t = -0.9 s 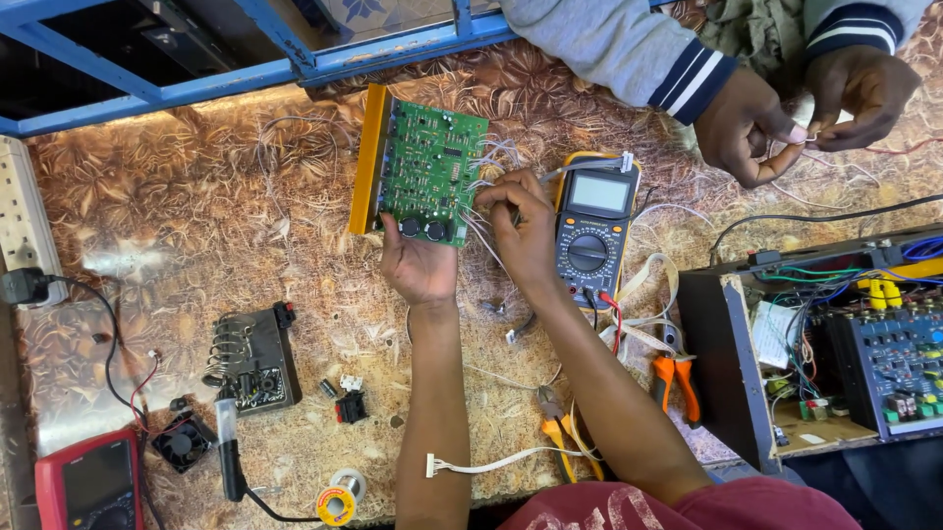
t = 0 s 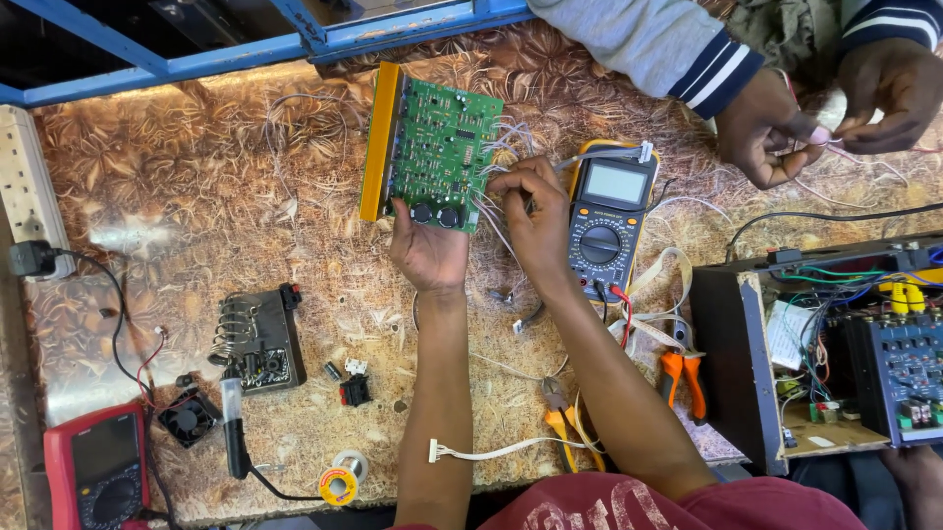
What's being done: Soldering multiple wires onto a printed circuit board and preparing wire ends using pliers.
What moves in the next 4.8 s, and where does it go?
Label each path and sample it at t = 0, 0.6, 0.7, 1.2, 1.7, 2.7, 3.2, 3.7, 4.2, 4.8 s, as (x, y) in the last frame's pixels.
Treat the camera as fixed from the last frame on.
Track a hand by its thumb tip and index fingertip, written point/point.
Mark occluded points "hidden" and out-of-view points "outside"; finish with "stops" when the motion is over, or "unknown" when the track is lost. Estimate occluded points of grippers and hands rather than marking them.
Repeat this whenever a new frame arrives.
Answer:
green circuit board with gold heatsink and wires: (432, 149) (431, 148) (431, 148) (429, 150) (421, 151) (427, 153) (428, 154) (436, 154) (454, 144) (465, 141)
left hand: (395, 201)/(401, 168) (395, 203)/(400, 166) (394, 202)/(399, 166) (395, 203)/(397, 170) (382, 202)/(386, 174) (413, 208)/(418, 177) (410, 208)/(407, 185) (419, 196)/(442, 161) (434, 203)/(465, 168) (452, 206)/(483, 179)
right hand: (512, 186)/(490, 188) (526, 190)/(494, 195) (527, 190)/(493, 195) (523, 195)/(493, 191) (520, 198)/(485, 191) (504, 208)/(465, 189) (511, 200)/(477, 169) (516, 191)/(495, 154) (514, 194)/(484, 163) (485, 197)/(465, 161)

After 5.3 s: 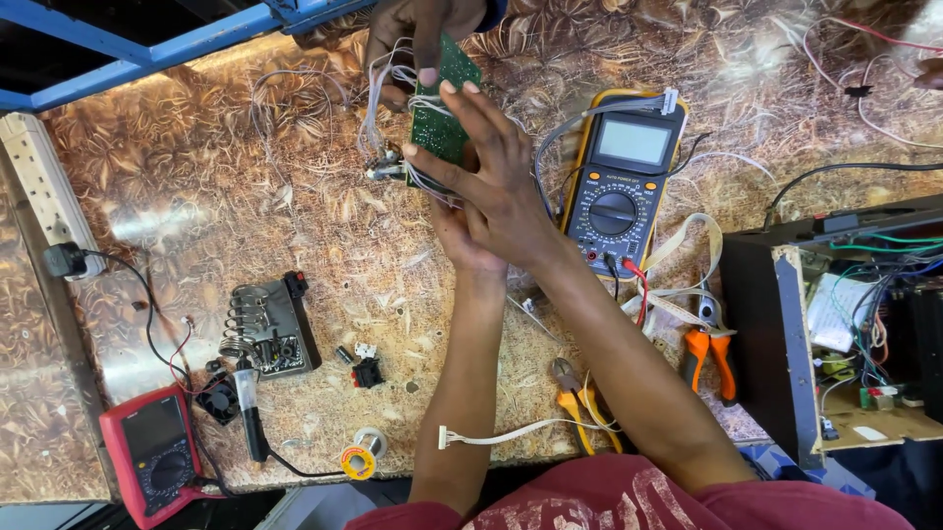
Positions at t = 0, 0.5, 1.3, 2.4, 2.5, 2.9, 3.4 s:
left hand: (430, 200)/(458, 171) (400, 246)/(422, 221) (400, 248)/(422, 224) (403, 239)/(424, 214) (403, 238)/(424, 214) (431, 201)/(458, 171) (442, 182)/(470, 151)
right hand: (434, 179)/(416, 147) (472, 173)/(429, 133) (486, 178)/(448, 131) (487, 186)/(451, 133) (487, 186)/(452, 134) (480, 182)/(453, 135) (489, 185)/(455, 135)

